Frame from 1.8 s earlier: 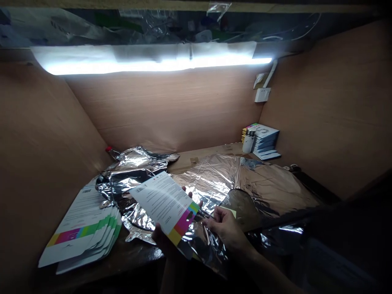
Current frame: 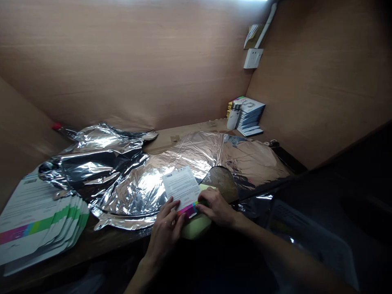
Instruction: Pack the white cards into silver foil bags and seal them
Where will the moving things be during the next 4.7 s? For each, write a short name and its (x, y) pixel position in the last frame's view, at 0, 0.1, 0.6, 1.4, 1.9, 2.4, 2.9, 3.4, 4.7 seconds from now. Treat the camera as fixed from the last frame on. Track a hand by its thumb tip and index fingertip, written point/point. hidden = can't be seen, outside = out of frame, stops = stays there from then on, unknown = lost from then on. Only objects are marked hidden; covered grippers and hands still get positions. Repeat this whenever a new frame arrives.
white card sleeve with rainbow stripe: (183, 192) (182, 193) (184, 193) (190, 191) (223, 165) (223, 165) (223, 165) (223, 165) (225, 160)
pale yellow-green sheet: (197, 219) (197, 219) (197, 219) (197, 219) (182, 218) (185, 208) (185, 208) (188, 206) (196, 194)
left hand: (184, 216)/(183, 221) (184, 212)/(181, 220) (184, 212)/(180, 223) (192, 211)/(194, 198) (164, 206)/(163, 194) (164, 200)/(164, 190) stops
right hand: (198, 208)/(199, 205) (197, 206)/(197, 203) (197, 207)/(197, 202) (198, 213)/(194, 199) (208, 194)/(200, 188) (179, 215)/(171, 213) (172, 209)/(175, 211) (173, 212)/(175, 213) (226, 165)/(234, 160)

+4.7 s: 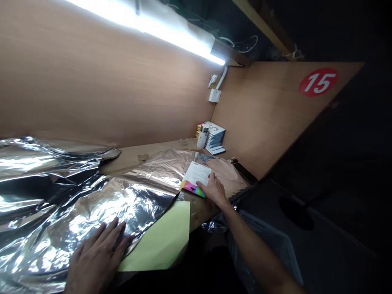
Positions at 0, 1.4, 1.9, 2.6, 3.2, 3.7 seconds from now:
white card sleeve with rainbow stripe: (197, 179) (216, 149) stops
silver foil balloon: (164, 173) (164, 173) (160, 170) (167, 169) (173, 168) (171, 167)
left hand: (125, 237)/(123, 224) (220, 227)/(225, 214) (222, 192)/(219, 181) (239, 255)/(244, 253) (250, 252)/(256, 257) (257, 230)/(246, 228)
right hand: (199, 183)/(206, 178) (240, 143)/(237, 144) (243, 213)/(239, 219) (266, 223)/(264, 233) (268, 208)/(276, 226) (273, 208)/(271, 223)

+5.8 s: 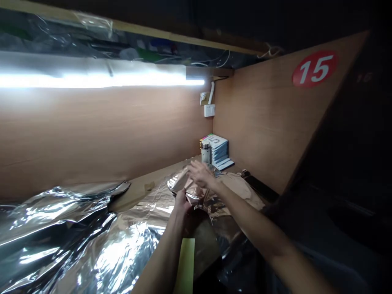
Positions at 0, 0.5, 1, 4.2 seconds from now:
silver foil balloon: (175, 200) (176, 198) (136, 230) (196, 248)
right hand: (190, 173)/(189, 166) (203, 176)/(206, 173) (143, 236)/(137, 231) (228, 195)/(221, 190)

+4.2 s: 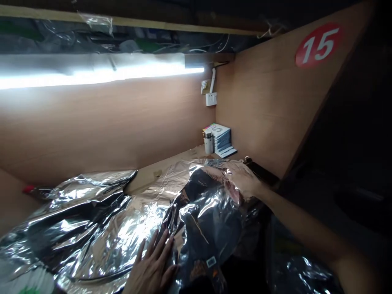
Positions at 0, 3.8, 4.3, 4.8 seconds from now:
silver foil balloon: (199, 220) (205, 179) (216, 174) (205, 216)
left hand: (171, 261)/(174, 237) (197, 184)/(192, 191) (210, 177)/(206, 175) (200, 203)/(204, 198)
right hand: (228, 178)/(222, 174) (234, 181)/(231, 181) (231, 175)/(231, 173) (208, 200)/(209, 203)

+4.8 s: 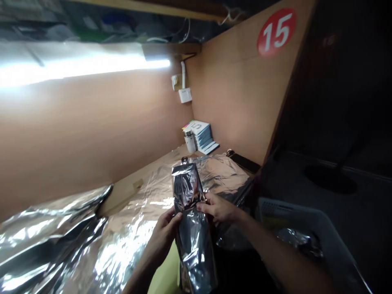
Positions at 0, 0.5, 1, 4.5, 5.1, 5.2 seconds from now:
silver foil balloon: (192, 225) (170, 286) (142, 287) outside outside outside
left hand: (185, 212)/(190, 204) (150, 254)/(152, 255) (129, 293)/(111, 271) outside outside/(62, 281) outside/(74, 271)
right hand: (194, 206)/(196, 208) (180, 237)/(174, 239) (147, 255)/(152, 258) (134, 291)/outside (135, 285)/(149, 280) (131, 278)/(145, 278)

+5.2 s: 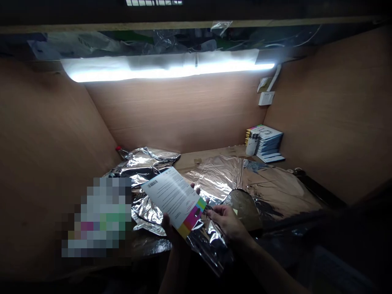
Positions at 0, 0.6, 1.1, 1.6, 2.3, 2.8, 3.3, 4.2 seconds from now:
white card sleeve with rainbow stripe: (174, 202) (188, 196) (208, 202) (215, 229) (213, 216) (215, 216) (249, 186) (258, 178)
silver foil balloon: (207, 241) (198, 217) hidden hidden hidden hidden hidden hidden
pale yellow-green sheet: (228, 214) (228, 214) (228, 214) (228, 214) (228, 214) (228, 214) (228, 214) (218, 214)
left hand: (164, 210)/(179, 186) (175, 196)/(196, 184) (204, 193)/(211, 189) (218, 221)/(215, 203) (212, 241)/(211, 244) (210, 231)/(207, 236) (205, 232)/(208, 228) (185, 255)/(191, 248)
right hand: (205, 211)/(207, 219) (205, 231)/(191, 219) (198, 242)/(208, 228) (231, 267)/(220, 244) (226, 236)/(229, 230) (227, 232)/(229, 218) (264, 194)/(266, 194) (235, 215)/(232, 215)

